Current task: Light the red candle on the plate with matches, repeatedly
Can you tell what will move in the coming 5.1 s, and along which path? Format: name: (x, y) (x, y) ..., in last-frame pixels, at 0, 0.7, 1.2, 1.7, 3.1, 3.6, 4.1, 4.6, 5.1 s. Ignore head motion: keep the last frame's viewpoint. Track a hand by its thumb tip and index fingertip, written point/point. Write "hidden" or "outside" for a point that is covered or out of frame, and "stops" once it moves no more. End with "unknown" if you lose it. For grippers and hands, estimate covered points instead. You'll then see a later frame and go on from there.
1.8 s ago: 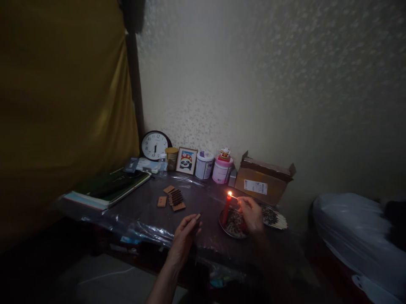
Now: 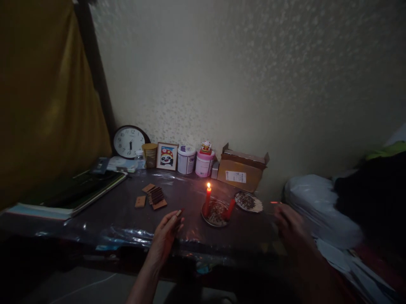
wooden matchstick: (276, 203) (262, 209) (259, 206) hidden hidden hidden hidden hidden hidden
small brown matchbox: (178, 215) (180, 216) (183, 217) (184, 218) (199, 241) stops
left hand: (177, 216)/(178, 212) (178, 217)/(178, 213) (181, 218)/(181, 215) (182, 219)/(183, 216) (199, 247)/(198, 234) stops
right hand: (273, 210)/(273, 212) (267, 209)/(265, 211) (263, 206)/(261, 208) (269, 206)/(266, 207) (202, 244)/(201, 234) (201, 246)/(200, 235) stops

